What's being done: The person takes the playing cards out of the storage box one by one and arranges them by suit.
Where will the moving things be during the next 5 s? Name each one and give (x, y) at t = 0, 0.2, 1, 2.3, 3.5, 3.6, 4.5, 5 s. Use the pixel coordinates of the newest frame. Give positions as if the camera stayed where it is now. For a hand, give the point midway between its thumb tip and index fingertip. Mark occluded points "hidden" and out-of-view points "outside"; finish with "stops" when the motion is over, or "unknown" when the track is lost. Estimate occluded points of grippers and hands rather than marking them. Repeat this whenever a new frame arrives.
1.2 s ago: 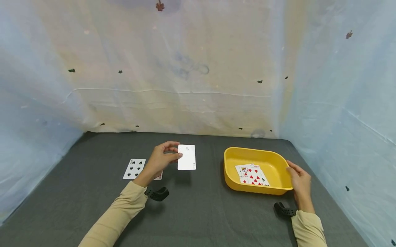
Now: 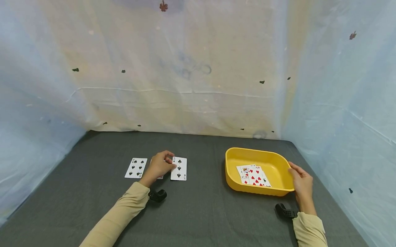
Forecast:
left hand: (172, 162) (171, 163) (172, 163) (221, 152) (254, 163) (253, 164) (246, 172) (245, 173)

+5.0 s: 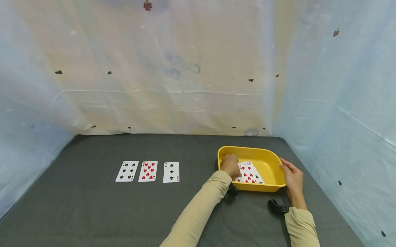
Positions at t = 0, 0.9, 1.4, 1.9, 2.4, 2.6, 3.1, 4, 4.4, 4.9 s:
queen of diamonds card: (241, 169) (247, 163) (247, 157) (249, 152) (237, 145) (231, 144) (215, 144) (197, 160) (195, 167) (195, 172)
left hand: (238, 171) (237, 165) (239, 159) (239, 155) (228, 151) (222, 150) (207, 151) (190, 167) (188, 173) (185, 176)

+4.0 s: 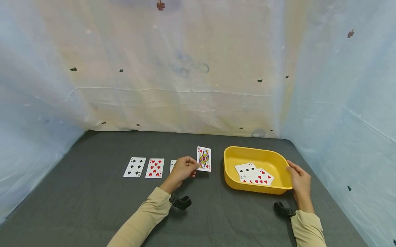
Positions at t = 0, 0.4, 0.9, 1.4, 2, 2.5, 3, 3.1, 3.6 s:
queen of diamonds card: (204, 158) (201, 165) (201, 171) (203, 173) (202, 172) (198, 171) stops
left hand: (196, 166) (194, 171) (191, 175) (197, 174) (198, 177) (194, 174) (201, 165) (205, 162) (226, 157)

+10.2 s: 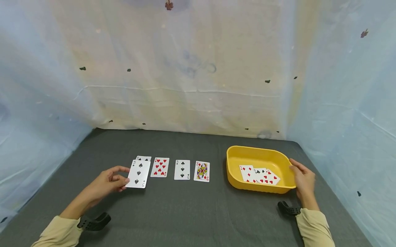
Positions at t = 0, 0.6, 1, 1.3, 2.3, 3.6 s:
three of spades card: (138, 174) (131, 188) (131, 189) (131, 189) (135, 189) (135, 189)
left hand: (127, 176) (119, 192) (119, 193) (118, 189) (179, 157) (240, 154)

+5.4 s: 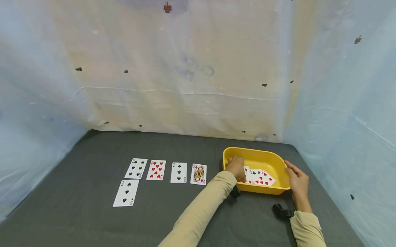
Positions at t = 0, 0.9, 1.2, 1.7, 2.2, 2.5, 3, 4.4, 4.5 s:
five of diamonds card: (246, 174) (248, 169) (249, 167) (251, 163) (249, 159) (245, 157) (234, 155) (198, 190) (197, 193)
left hand: (243, 176) (247, 165) (247, 161) (248, 155) (244, 152) (239, 150) (227, 149) (192, 182) (192, 185)

